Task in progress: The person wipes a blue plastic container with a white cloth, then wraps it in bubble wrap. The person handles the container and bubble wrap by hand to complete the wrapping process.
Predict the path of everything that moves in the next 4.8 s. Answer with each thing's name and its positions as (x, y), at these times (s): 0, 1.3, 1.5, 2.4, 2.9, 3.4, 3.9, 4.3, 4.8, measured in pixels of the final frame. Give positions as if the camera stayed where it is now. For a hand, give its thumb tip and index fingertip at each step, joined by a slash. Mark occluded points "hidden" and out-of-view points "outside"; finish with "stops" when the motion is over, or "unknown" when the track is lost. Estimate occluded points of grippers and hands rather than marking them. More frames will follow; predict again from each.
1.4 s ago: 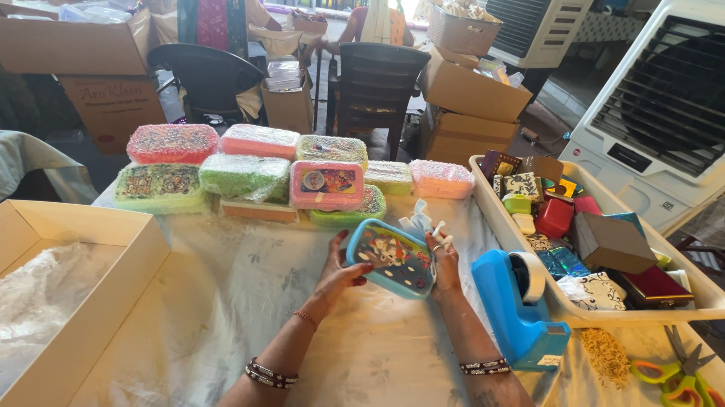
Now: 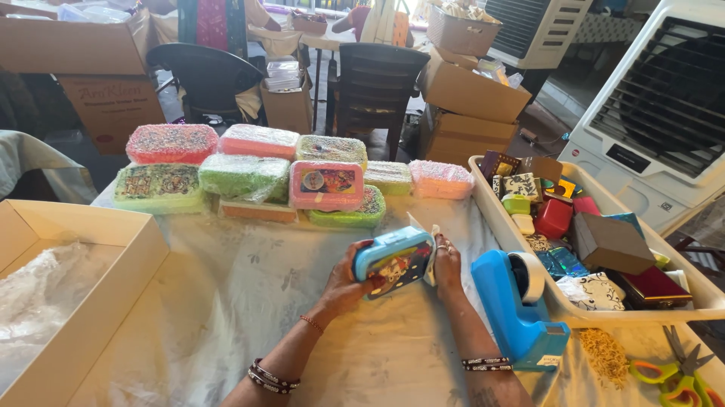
blue plastic lunch box with cartoon lid: (393, 261) (369, 227) (378, 233) (398, 260) (386, 256) (392, 259) (387, 257) (391, 268) (366, 244)
white cloth: (432, 251) (399, 258) (416, 242) (364, 221) (429, 211) (378, 215) (420, 231) (414, 226) (416, 252)
left hand: (383, 281)/(373, 242) (368, 257)/(354, 233) (362, 251)/(341, 221) (378, 280)/(369, 247) (381, 274)/(363, 244) (380, 278)/(369, 244) (374, 272)/(357, 235) (377, 269)/(371, 242) (346, 239)/(340, 229)
right hand: (440, 233)/(428, 235) (387, 249)/(389, 232) (406, 244)/(410, 226) (371, 262)/(369, 231) (419, 239)/(423, 222) (384, 254)/(384, 223) (434, 230)/(418, 234) (433, 231)/(416, 233) (412, 237)/(401, 239)

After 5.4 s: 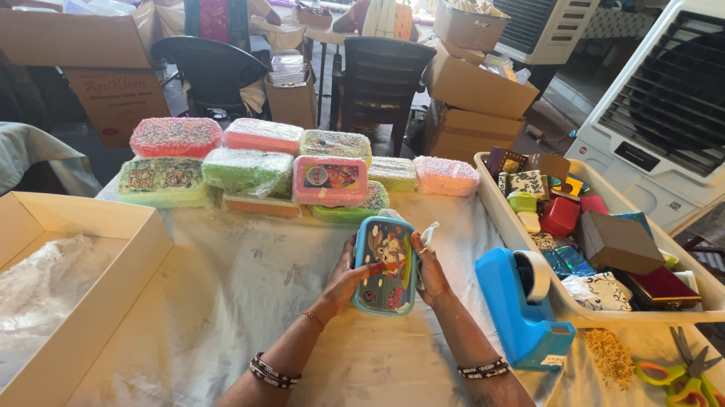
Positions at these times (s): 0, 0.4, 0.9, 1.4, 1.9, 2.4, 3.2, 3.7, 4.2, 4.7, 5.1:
blue plastic lunch box with cartoon lid: (384, 266) (354, 238) (387, 252) (397, 260) (383, 259) (372, 233) (363, 230) (380, 227) (374, 242) (369, 226) (366, 240)
white cloth: (423, 240) (404, 259) (429, 225) (354, 235) (400, 218) (435, 222) (438, 247) stops
left hand: (380, 265)/(366, 233) (343, 235)/(332, 223) (350, 242)/(334, 224) (370, 263)/(364, 240) (375, 260)/(367, 240) (352, 238)/(344, 229) (342, 237)/(333, 231) (353, 241)/(350, 239) (365, 241)/(356, 232) (352, 239)/(342, 223) (359, 246)/(343, 221)
right hand: (418, 234)/(399, 237) (404, 240)/(389, 234) (423, 233)/(422, 223) (361, 282)/(364, 240) (400, 245)/(406, 219) (428, 240)/(443, 230) (404, 241)/(419, 219) (415, 235)/(402, 228) (415, 237)/(400, 230) (411, 237)/(396, 238) (414, 241)/(393, 244)

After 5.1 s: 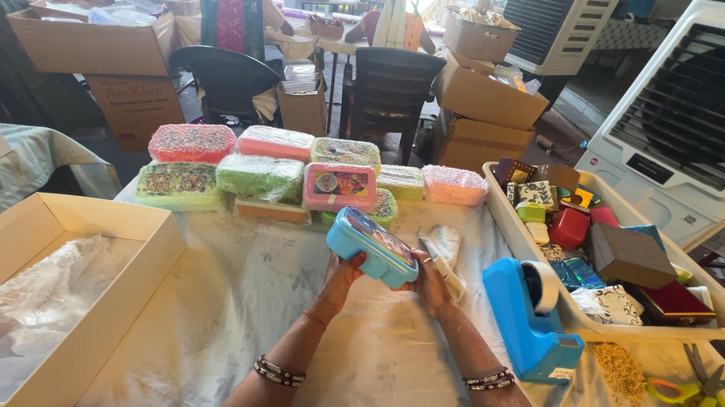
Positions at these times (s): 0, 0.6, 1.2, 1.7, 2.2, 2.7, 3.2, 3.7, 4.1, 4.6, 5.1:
blue plastic lunch box with cartoon lid: (373, 248) (366, 249) (365, 251) (366, 252) (358, 242) (379, 239) (381, 260) stops
left hand: (365, 253)/(350, 228) (374, 257)/(326, 226) (379, 257)/(330, 231) (371, 253)/(330, 229) (350, 243)/(327, 226) (361, 243)/(331, 226) (365, 250)/(354, 233) (378, 261)/(367, 241) (375, 259)/(365, 241) (373, 257)/(363, 241) (385, 271)/(365, 243)
right hand: (420, 249)/(399, 252) (378, 270)/(388, 247) (388, 265)/(394, 246) (387, 266)/(392, 249) (394, 261)/(397, 237) (401, 256)/(411, 234) (407, 257)/(413, 235) (388, 267)/(406, 238) (387, 265)/(403, 241) (386, 264)/(401, 239) (377, 284)/(400, 232)

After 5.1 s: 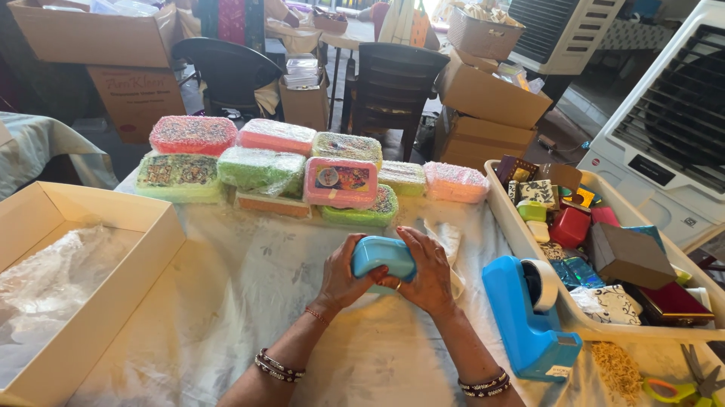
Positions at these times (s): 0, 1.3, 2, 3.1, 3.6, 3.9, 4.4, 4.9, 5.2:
blue plastic lunch box with cartoon lid: (383, 260) (395, 250) (387, 243) (402, 242) (392, 264) stops
white cloth: (449, 251) (449, 251) (447, 242) (469, 260) stops
left hand: (386, 267)/(367, 239) (393, 274)/(377, 238) (370, 253)/(363, 238) (372, 256)/(360, 231) (361, 249)/(345, 249) (364, 247)/(351, 232) (386, 270)/(381, 263) (387, 281)/(385, 265) (380, 261)/(377, 246)
right hand: (379, 279)/(403, 229) (437, 244)/(433, 228) (434, 255)/(435, 243) (435, 242)/(444, 233) (424, 251)/(429, 253) (418, 249)/(429, 235) (359, 305)/(354, 275) (363, 300)/(358, 276) (385, 271)/(389, 244)

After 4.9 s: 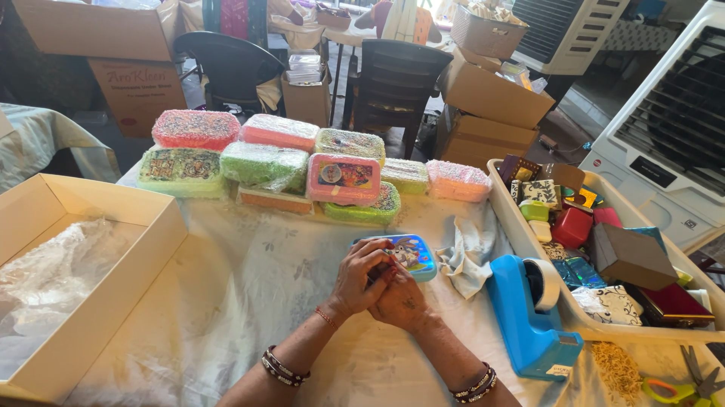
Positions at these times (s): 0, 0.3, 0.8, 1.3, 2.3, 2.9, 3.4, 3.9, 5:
blue plastic lunch box with cartoon lid: (397, 258) (397, 258) (397, 258) (382, 262) (393, 258) stops
clear bubble wrap sheet: hidden hidden hidden hidden hidden hidden hidden outside (432, 356)
left hand: (389, 276)/(388, 260) (383, 255)/(380, 241) (379, 259)/(364, 232) (377, 259)/(363, 233) (386, 281)/(374, 251) (381, 277)/(372, 254) (386, 268)/(381, 246) (387, 270)/(382, 249) (424, 334)/(438, 297)
right hand: (365, 294)/(360, 270) (388, 266)/(392, 238) (401, 252)/(409, 235) (401, 251)/(406, 235) (425, 242)/(415, 239) (422, 347)/(422, 312) outside outside (462, 377)/(463, 350)

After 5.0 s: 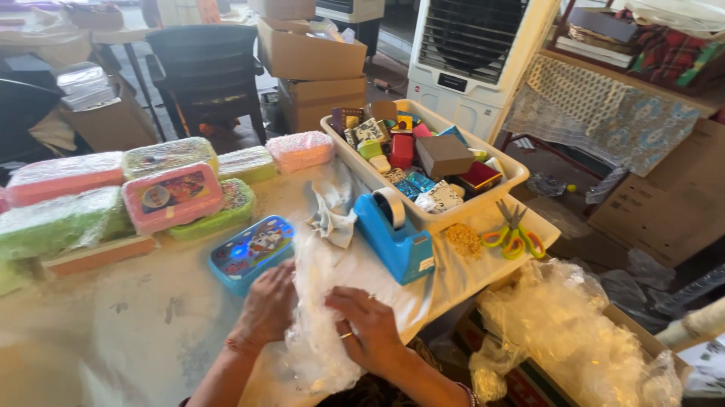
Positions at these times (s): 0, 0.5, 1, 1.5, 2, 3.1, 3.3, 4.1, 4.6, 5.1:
clear bubble wrap sheet: (317, 317) (313, 316) (311, 309) (303, 303) (301, 301) (231, 279) (214, 277) (227, 242) (220, 233) (258, 244)
small crumpled piece of clear plastic wrap: (492, 369) (492, 369) (493, 366) (509, 302) hidden hidden hidden hidden hidden hidden
left hand: (307, 302)/(303, 264) (291, 295)/(301, 273) (275, 292)/(295, 268) (286, 288)/(287, 263) (284, 287)/(285, 262) (226, 267)/(195, 247) (200, 273)/(162, 251) (203, 259)/(171, 254) (242, 270)/(204, 238) (196, 262)/(181, 245)
right hand: (346, 319)/(337, 297) (475, 311)/(468, 315) (488, 386)/(498, 377) (514, 320)/(508, 315) (543, 334)/(533, 309) (401, 237)/(401, 224) (280, 255)/(276, 234) (255, 243)/(263, 242) (249, 248)/(252, 246) (299, 217)/(298, 228)

